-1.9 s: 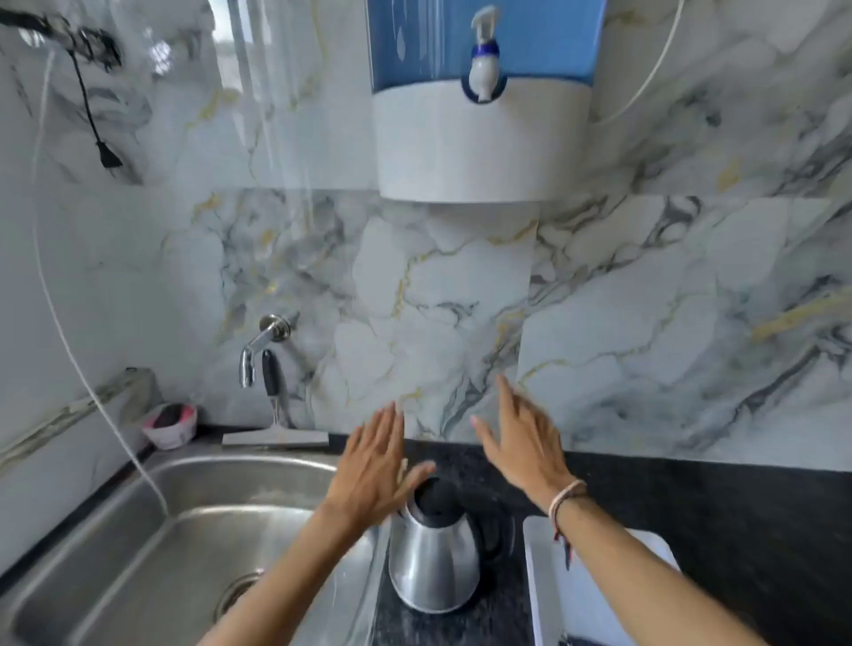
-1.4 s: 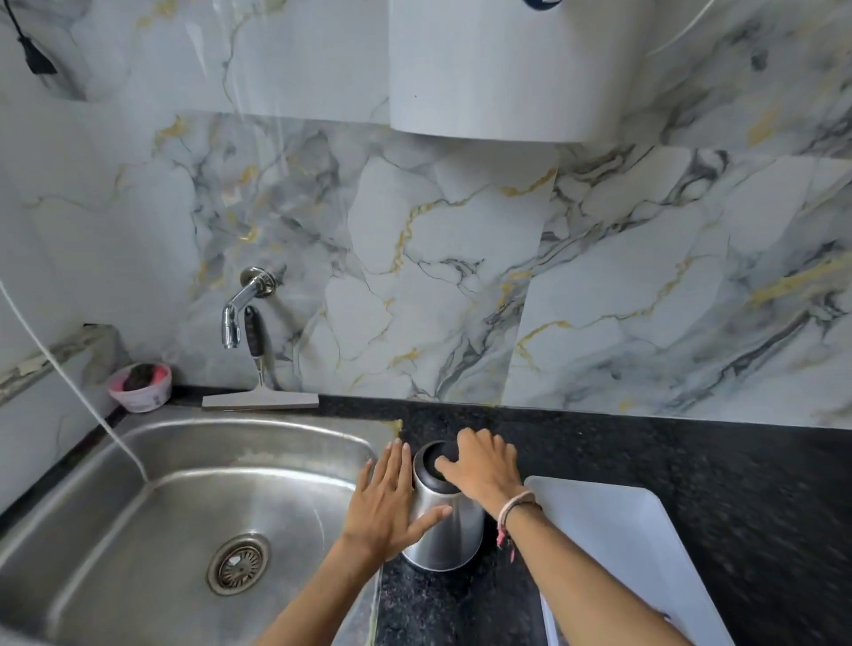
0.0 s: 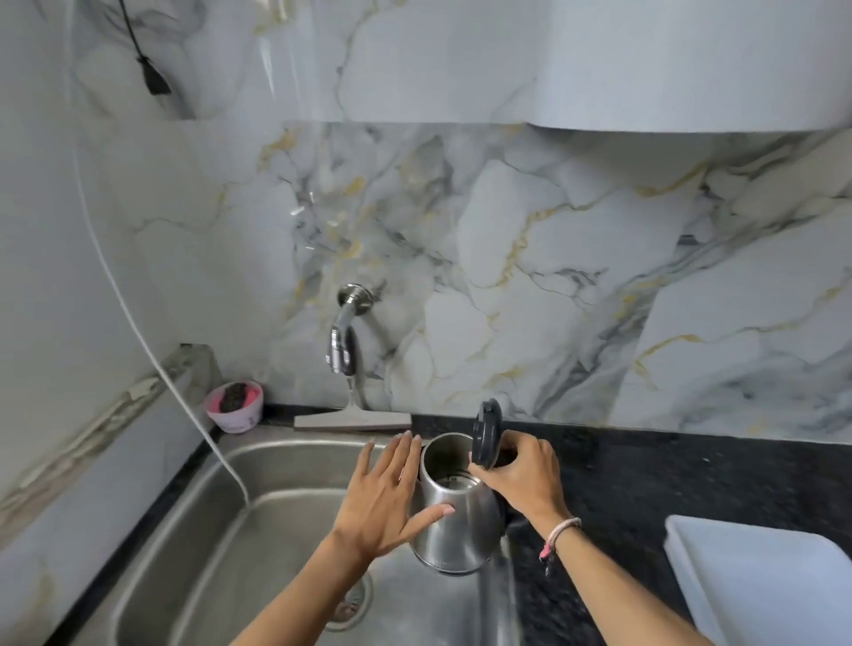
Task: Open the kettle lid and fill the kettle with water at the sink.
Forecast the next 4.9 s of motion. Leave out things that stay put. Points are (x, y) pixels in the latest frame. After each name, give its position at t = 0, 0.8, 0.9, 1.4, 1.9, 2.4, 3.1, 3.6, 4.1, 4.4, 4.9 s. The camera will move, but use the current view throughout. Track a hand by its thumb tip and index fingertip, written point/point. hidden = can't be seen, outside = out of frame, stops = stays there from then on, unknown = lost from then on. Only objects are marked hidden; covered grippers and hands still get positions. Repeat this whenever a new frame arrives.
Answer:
steel kettle with black lid: (457, 506) (353, 443) (358, 439) (358, 426) (346, 433) (348, 436) (346, 445) (346, 455) (346, 462) (347, 465) (400, 487)
left hand: (441, 505)/(404, 450) (358, 359)/(330, 360) (353, 358)/(329, 360) (341, 364)/(348, 360) (341, 365)/(349, 359) (342, 364)/(351, 355) (342, 365)/(350, 357) (343, 359)/(347, 344) (334, 359)/(343, 341) (343, 358)/(340, 345) (382, 437)/(361, 399)
right hand: (460, 462)/(485, 464) (367, 409)/(397, 418) (369, 406)/(400, 416) (366, 394)/(394, 405) (356, 400)/(383, 407) (358, 403)/(383, 410) (355, 408)/(379, 414) (352, 417)/(377, 420) (351, 423)/(375, 424) (351, 426)/(374, 426) (412, 449)/(437, 451)

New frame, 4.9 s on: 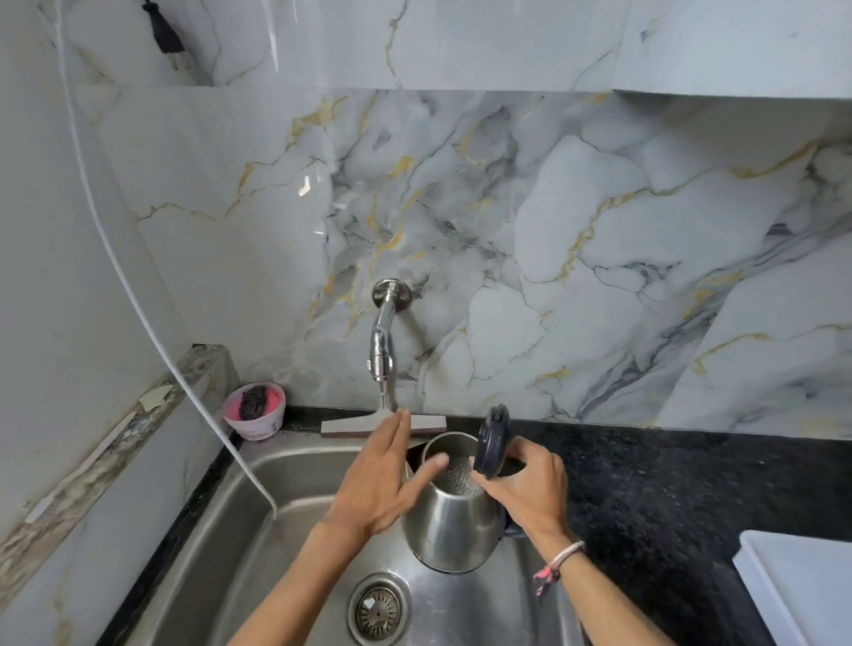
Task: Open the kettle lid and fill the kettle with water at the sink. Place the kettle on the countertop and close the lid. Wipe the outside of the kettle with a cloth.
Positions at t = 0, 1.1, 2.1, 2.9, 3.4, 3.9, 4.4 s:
steel kettle with black lid: (454, 507) (676, 600) (676, 600) (676, 600) (676, 600) (679, 603) (689, 599)
blue and white striped cloth: hidden outside outside outside (664, 623) (604, 586) (636, 565)
left hand: (442, 460)/(407, 410) (666, 529)/(624, 473) (843, 609)/(811, 566) outside outside/(683, 607) (611, 569)/(629, 539) (672, 589)/(624, 550)
right hand: (470, 468)/(496, 468) (787, 524)/(736, 489) outside outside (659, 519)/(627, 472) (650, 517)/(621, 462) (649, 518)/(619, 466)

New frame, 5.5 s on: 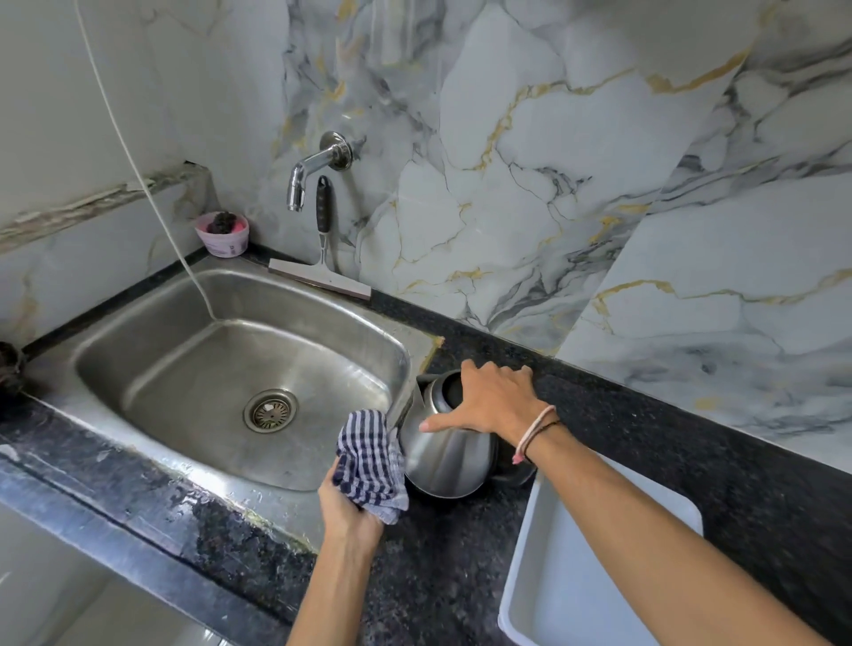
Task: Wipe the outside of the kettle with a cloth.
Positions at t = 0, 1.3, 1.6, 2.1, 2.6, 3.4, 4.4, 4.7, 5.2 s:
steel kettle with black lid: (449, 438) (477, 420) (483, 418) (483, 418) (485, 422) (488, 430) (477, 423) (483, 423) (473, 425)
blue and white striped cloth: (371, 464) (440, 409) (456, 374) (434, 409) (498, 388) (548, 463) (509, 426) (443, 446) (555, 512)
left hand: (355, 452)/(379, 428) (428, 400)/(440, 385) (456, 375)/(457, 358) (434, 398)/(436, 386) (472, 334)/(475, 314) (524, 378)/(530, 339) (507, 374)/(507, 339) (508, 375)/(508, 339) (561, 404)/(550, 377)
right hand: (422, 430)/(468, 376) (492, 340)/(497, 325) (495, 341)/(500, 324) (515, 336)/(514, 323) (570, 373)/(581, 361) (555, 444)/(569, 422) (529, 419)/(526, 403) (477, 445)/(468, 440) (574, 469)/(535, 456)

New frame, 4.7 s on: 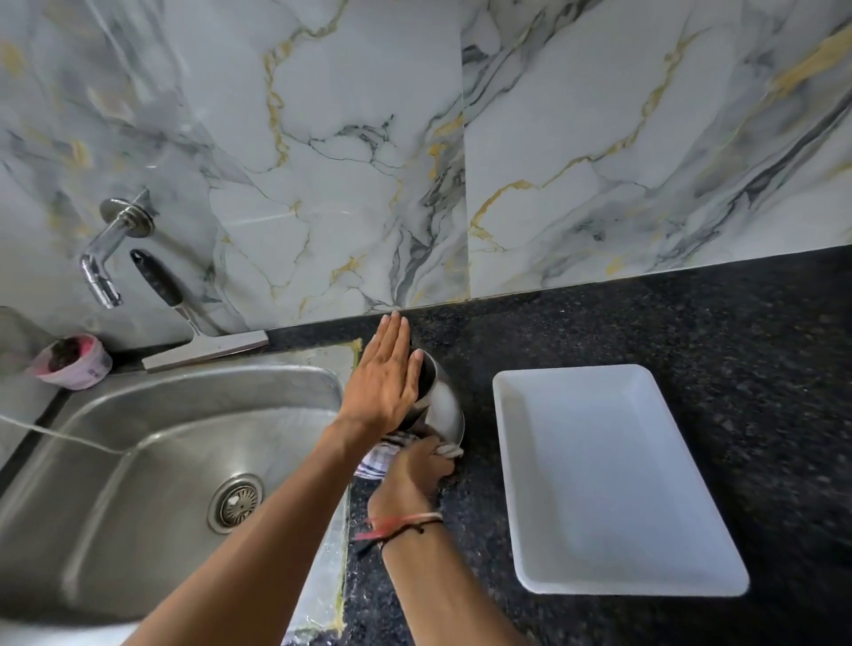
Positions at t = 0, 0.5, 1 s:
blue and white striped cloth: (393, 454) (508, 467) (613, 524)
left hand: (416, 353)/(400, 317) (464, 362)/(450, 337) (576, 506)/(547, 481)
right hand: (425, 434)/(418, 431) (509, 414)/(471, 420) (624, 505)/(626, 507)

